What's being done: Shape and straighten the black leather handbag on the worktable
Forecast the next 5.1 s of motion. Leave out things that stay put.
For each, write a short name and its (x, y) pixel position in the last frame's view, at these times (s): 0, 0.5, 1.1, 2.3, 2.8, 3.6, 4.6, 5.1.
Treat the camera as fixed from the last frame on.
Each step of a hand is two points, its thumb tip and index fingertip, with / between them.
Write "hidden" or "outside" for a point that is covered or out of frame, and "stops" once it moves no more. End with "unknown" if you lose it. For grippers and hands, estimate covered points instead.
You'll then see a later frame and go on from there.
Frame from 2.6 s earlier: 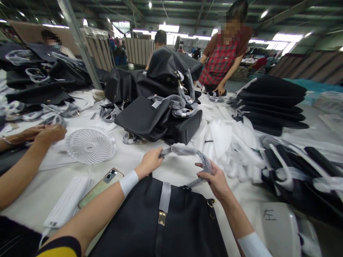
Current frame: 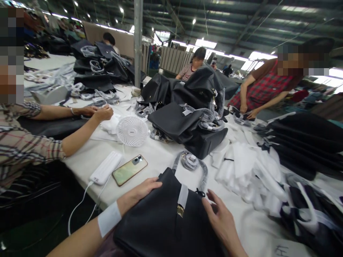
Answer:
black leather handbag with wrapped straps: (169, 218) (166, 212) (161, 215) (166, 206) (166, 201) (162, 187) (163, 195) (161, 195)
left hand: (164, 186)/(167, 184) (162, 190)/(166, 187) (163, 181)/(168, 181) (172, 165)/(171, 167) (163, 173)/(166, 165) (137, 213)/(140, 184) (155, 179)/(160, 171) (161, 182)/(158, 177)
right hand: (204, 199)/(206, 191) (166, 167)/(176, 179) (175, 176)/(173, 175) (189, 174)/(193, 168) (168, 172)/(176, 178) (158, 155)/(163, 159) (153, 136)/(153, 137) (159, 163)/(170, 167)

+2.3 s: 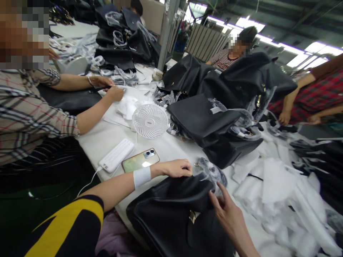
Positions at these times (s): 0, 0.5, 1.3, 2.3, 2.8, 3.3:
black leather handbag with wrapped straps: (177, 218) (180, 217) (178, 199) (177, 209) (174, 207) (173, 211)
left hand: (192, 173)/(190, 175) (180, 181)/(184, 171) (146, 226)/(151, 187) (169, 185)/(175, 175) (176, 191)/(172, 183) (184, 176)/(185, 173)
right hand: (211, 190)/(215, 181) (185, 180)/(194, 189) (176, 157)/(181, 162) (175, 134)/(175, 135) (177, 166)/(189, 175) (182, 164)/(180, 169)

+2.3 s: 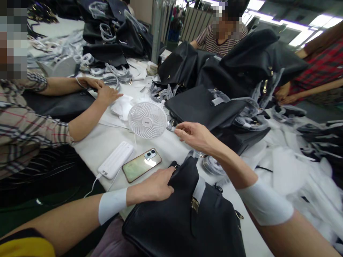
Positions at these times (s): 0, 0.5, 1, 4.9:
black leather handbag with wrapped straps: (183, 218) (180, 216) (179, 221) (203, 230)
left hand: (173, 191)/(179, 180) (181, 198)/(176, 188) (188, 180)/(189, 175) (192, 184)/(181, 181)
right hand: (175, 135)/(175, 136) (180, 170)/(194, 178) (185, 167)/(184, 172) unknown

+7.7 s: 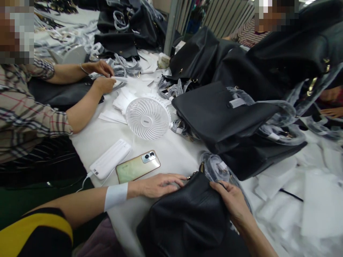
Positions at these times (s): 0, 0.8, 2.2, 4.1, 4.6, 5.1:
black leather handbag with wrapped straps: (189, 221) (197, 247) outside hidden (195, 198) outside
left hand: (179, 190)/(186, 190) (178, 212)/(190, 210) (172, 236)/(186, 222) unknown
right hand: (209, 181)/(215, 191) (197, 217)/(191, 213) (179, 234)/(181, 256) unknown

